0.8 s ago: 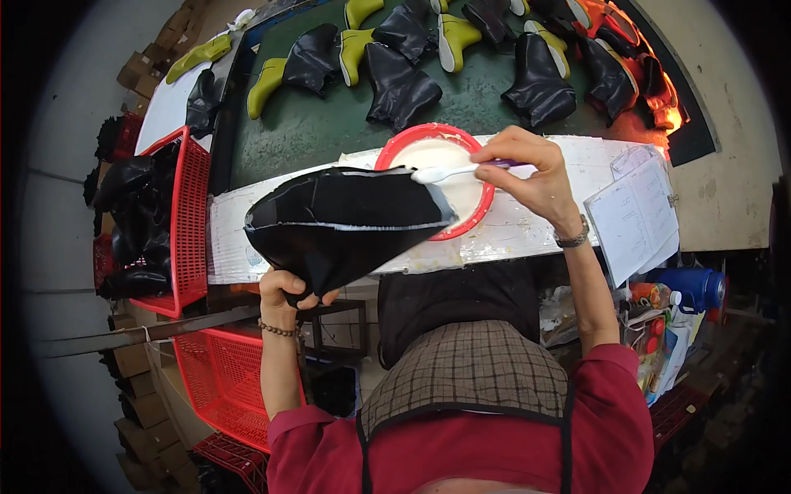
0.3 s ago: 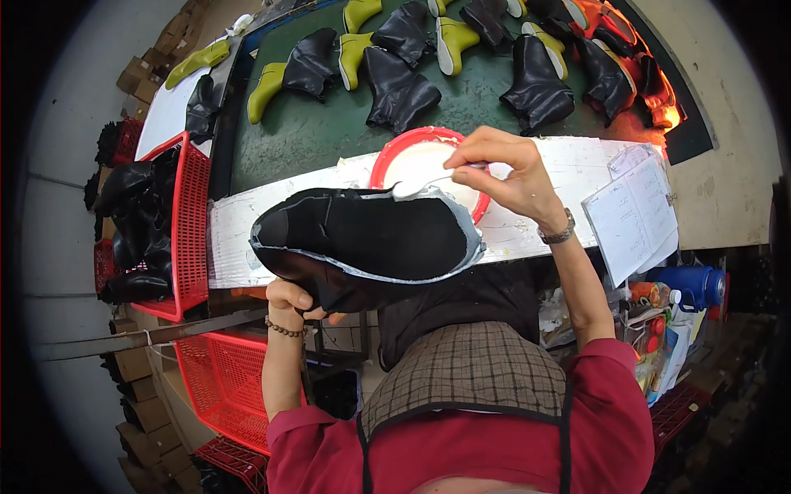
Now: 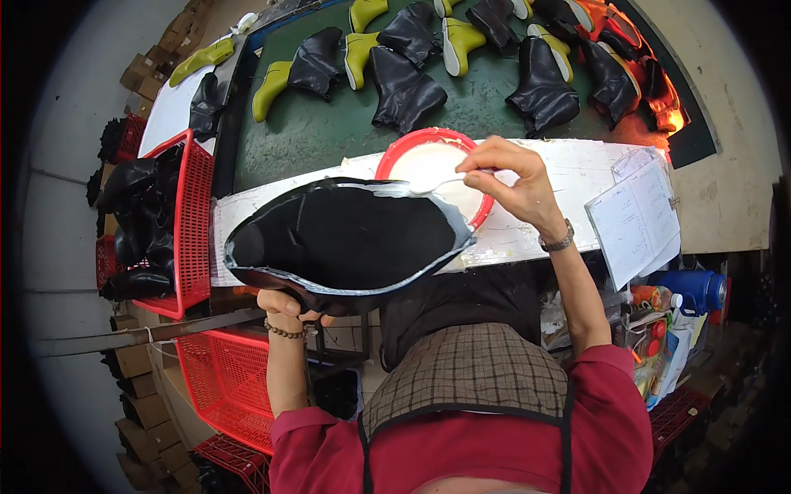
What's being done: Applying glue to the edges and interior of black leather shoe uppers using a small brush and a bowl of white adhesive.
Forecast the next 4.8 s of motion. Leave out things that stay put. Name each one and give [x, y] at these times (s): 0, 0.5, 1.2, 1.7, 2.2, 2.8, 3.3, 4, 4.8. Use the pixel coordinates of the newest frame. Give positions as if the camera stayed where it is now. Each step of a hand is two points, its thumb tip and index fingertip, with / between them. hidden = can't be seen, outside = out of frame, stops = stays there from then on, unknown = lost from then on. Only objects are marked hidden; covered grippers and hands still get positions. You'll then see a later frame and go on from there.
black leather shoe upper: [346, 245] [367, 246] [389, 249] [409, 254] [444, 270] [298, 115] [345, 108] stops
black leather shoe upper: hidden hidden hidden hidden hidden hidden hidden [287, 219] [306, 222]
small white glue brush: [442, 183] [473, 174] [460, 179] [472, 178] [402, 196] [529, 139] [538, 145] [530, 143] [483, 200]
left hand: [291, 312]/[299, 243] [296, 299]/[329, 244] [319, 295]/[359, 252] [336, 300]/[379, 257] [376, 300]/[411, 290] [311, 137]/[290, 130] [185, 179]/[168, 174] [250, 250]/[251, 229] [323, 198]/[265, 176]
right hand: [467, 179]/[464, 170] [488, 178]/[485, 165] [483, 178]/[477, 165] [491, 171]/[485, 161] [428, 182]/[422, 170] [531, 152]/[525, 153] [538, 158]/[532, 154] [534, 151]/[526, 150] [497, 206]/[500, 200]

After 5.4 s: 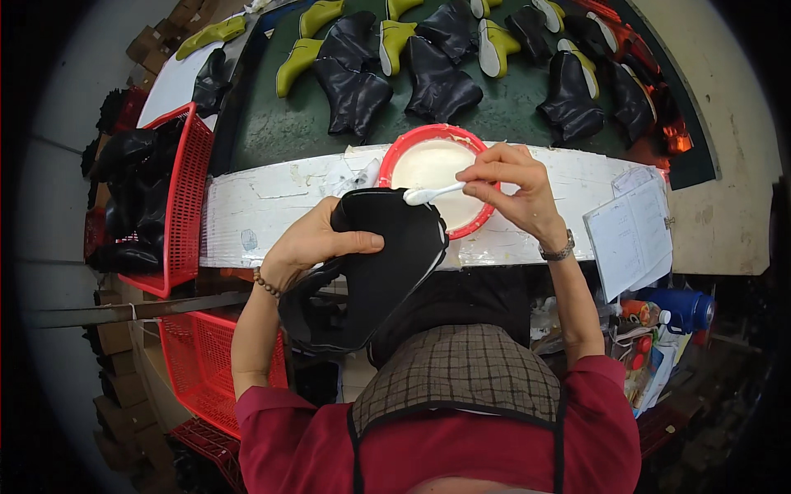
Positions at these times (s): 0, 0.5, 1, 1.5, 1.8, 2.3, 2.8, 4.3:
black leather shoe upper: [371, 266] [356, 208] [325, 190] [330, 172] [364, 173] [358, 137] [314, 157] [365, 220]
small white glue brush: [447, 189] [448, 216] [487, 186] [467, 188] [462, 180] [447, 209] [483, 184] [472, 169]
left hand: [378, 235]/[381, 221] [339, 178]/[340, 171] [333, 235]/[293, 173] [317, 229]/[296, 185] [347, 229]/[310, 198] [353, 192]/[298, 161] [296, 221]/[287, 196] [305, 252]/[309, 219]
right hand: [472, 190]/[470, 176] [467, 218]/[465, 204] [498, 193]/[502, 187] [480, 197]/[482, 187] [475, 187]/[476, 176] [472, 215]/[471, 200] [495, 183]/[497, 178] [489, 172]/[486, 163]

